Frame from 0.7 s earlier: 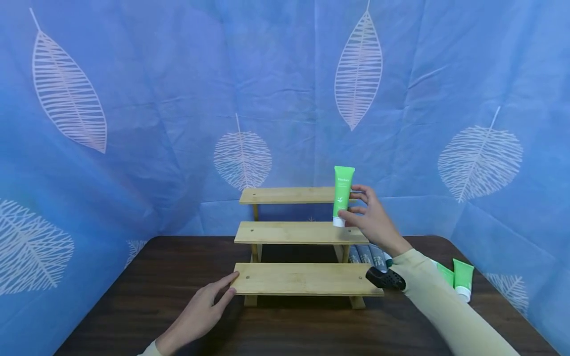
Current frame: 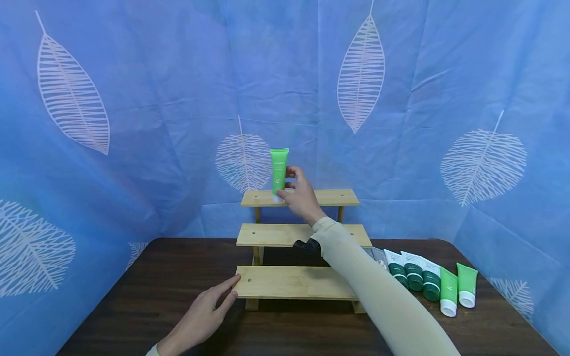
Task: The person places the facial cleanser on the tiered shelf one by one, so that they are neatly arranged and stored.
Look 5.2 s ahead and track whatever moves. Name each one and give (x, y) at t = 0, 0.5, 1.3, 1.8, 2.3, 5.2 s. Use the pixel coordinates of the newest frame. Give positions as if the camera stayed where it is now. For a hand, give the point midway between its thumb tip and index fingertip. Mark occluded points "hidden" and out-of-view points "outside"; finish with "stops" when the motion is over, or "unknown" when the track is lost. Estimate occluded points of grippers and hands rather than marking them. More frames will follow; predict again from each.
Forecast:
light green cleanser tube: (279, 173) (260, 174) (267, 176) stops
right hand: (286, 179) (267, 179) (275, 182) (286, 187) (322, 198) unknown

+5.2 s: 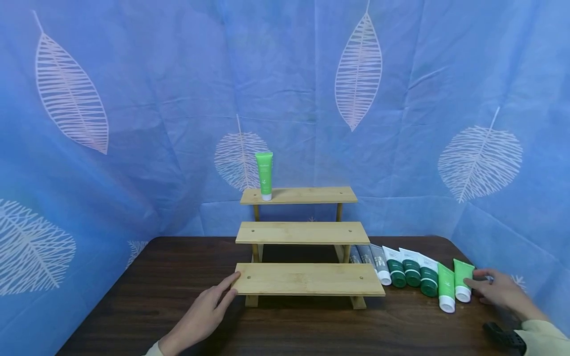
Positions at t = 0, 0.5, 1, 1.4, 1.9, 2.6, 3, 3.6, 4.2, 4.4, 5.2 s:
light green cleanser tube: (462, 280) (461, 277) (460, 275) (449, 250) (408, 213) (330, 173) (308, 171) (301, 174) stops

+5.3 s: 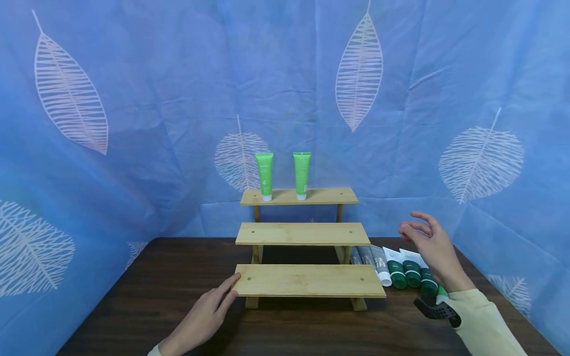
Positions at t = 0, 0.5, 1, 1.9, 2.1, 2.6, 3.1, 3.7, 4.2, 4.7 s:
light green cleanser tube: (442, 292) (442, 292) (442, 292) (448, 287) (448, 286) (449, 285) (443, 260) (392, 202) (351, 174) (334, 173)
right hand: (412, 217) (455, 249) (472, 280) (452, 286) (450, 281) (450, 282) (451, 259) (401, 207) (361, 180) (344, 177)

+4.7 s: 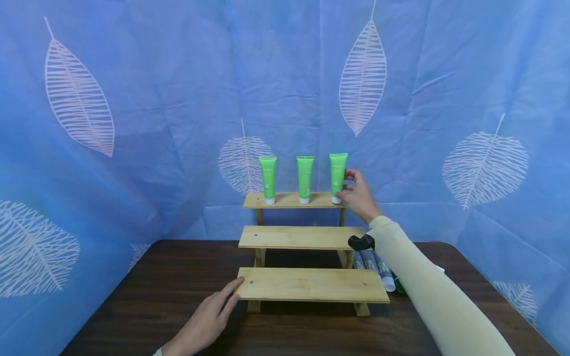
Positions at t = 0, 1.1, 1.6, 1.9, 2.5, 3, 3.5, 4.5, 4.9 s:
white and dark green tube: (433, 282) (433, 282) (433, 282) (433, 282) (433, 282) (433, 282) (433, 282) (433, 269) (415, 244)
right hand: (347, 181) (351, 182) (371, 181) (395, 196) (437, 237) (454, 266) (445, 279) (439, 265) (425, 242)

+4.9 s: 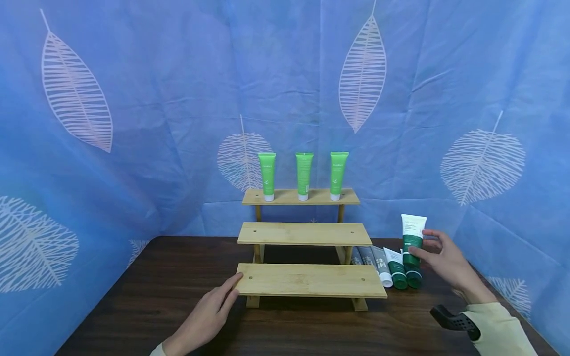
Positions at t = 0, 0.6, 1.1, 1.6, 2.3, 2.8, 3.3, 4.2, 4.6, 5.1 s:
white and dark green tube: (412, 240) (330, 210) (268, 209) (264, 212) stops
white and dark green tube: (413, 276) (413, 276) (413, 276) (413, 276) (413, 276) (413, 276) (413, 276) (413, 276) (409, 267) (410, 248)
right hand: (423, 238) (339, 213) (276, 212) (273, 215) (286, 212) (340, 214) (416, 219) (425, 262) (418, 261) (418, 247)

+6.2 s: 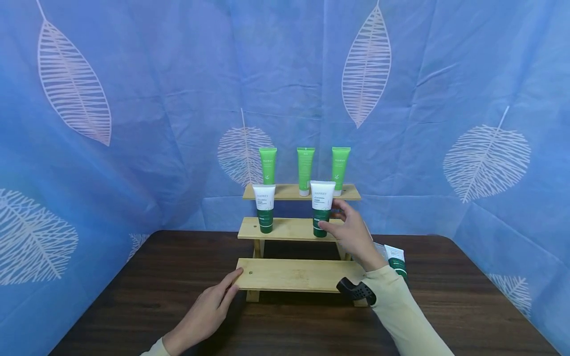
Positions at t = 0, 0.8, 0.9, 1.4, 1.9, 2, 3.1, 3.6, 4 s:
white and dark green tube: (322, 208) (305, 211) stops
right hand: (331, 211) (311, 214) (311, 213) (330, 209) (386, 215) (391, 217) (410, 261) (406, 260) (409, 256)

